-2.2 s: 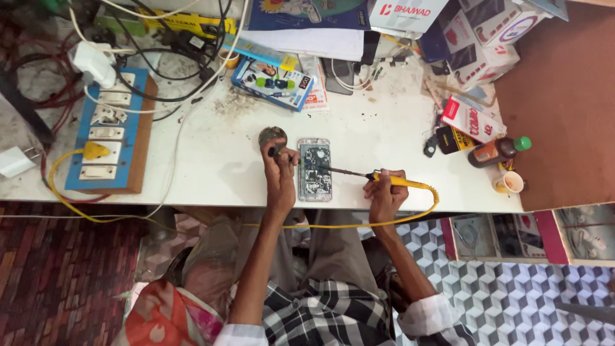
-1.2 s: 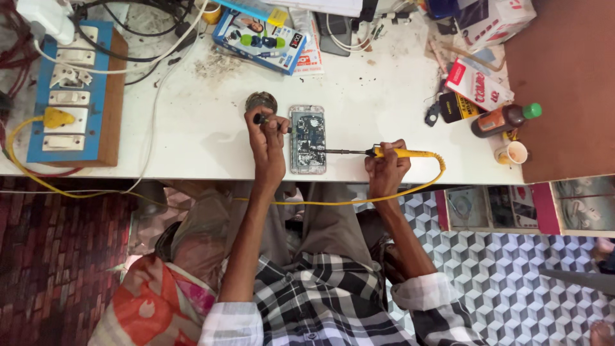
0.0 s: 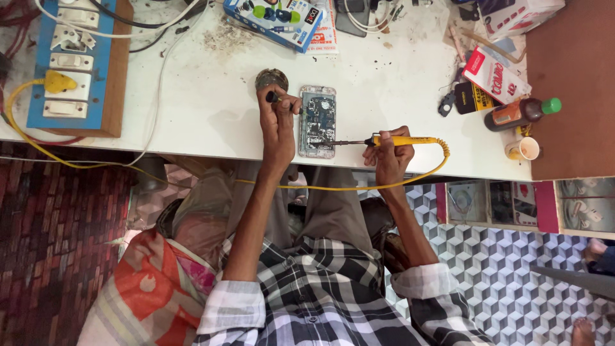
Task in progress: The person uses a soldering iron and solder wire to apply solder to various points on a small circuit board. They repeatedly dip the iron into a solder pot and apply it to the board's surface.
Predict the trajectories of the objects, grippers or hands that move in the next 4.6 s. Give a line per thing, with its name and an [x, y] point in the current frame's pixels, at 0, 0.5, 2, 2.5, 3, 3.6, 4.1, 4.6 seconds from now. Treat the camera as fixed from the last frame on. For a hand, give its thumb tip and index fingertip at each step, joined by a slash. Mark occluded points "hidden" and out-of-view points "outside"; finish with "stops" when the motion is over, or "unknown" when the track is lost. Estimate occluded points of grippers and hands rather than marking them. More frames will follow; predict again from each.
yellow soldering iron: [382, 141] [380, 142] [389, 130] [389, 133] [387, 134] stops

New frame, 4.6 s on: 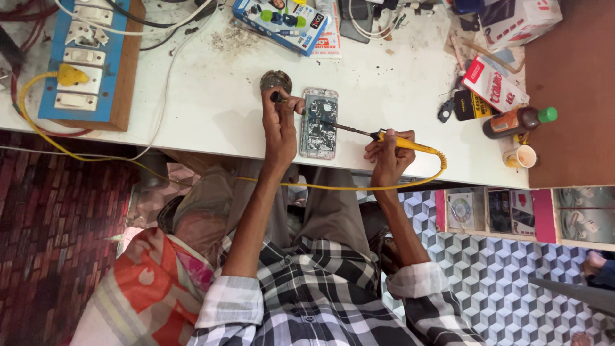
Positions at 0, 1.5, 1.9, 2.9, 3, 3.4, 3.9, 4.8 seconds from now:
small black-handled screwdriver: [281, 99] [291, 102] [295, 102] [291, 101] stops
left hand: [291, 99]/[289, 97] [302, 103]/[303, 107] [303, 104]/[306, 104] [301, 102]/[301, 105] stops

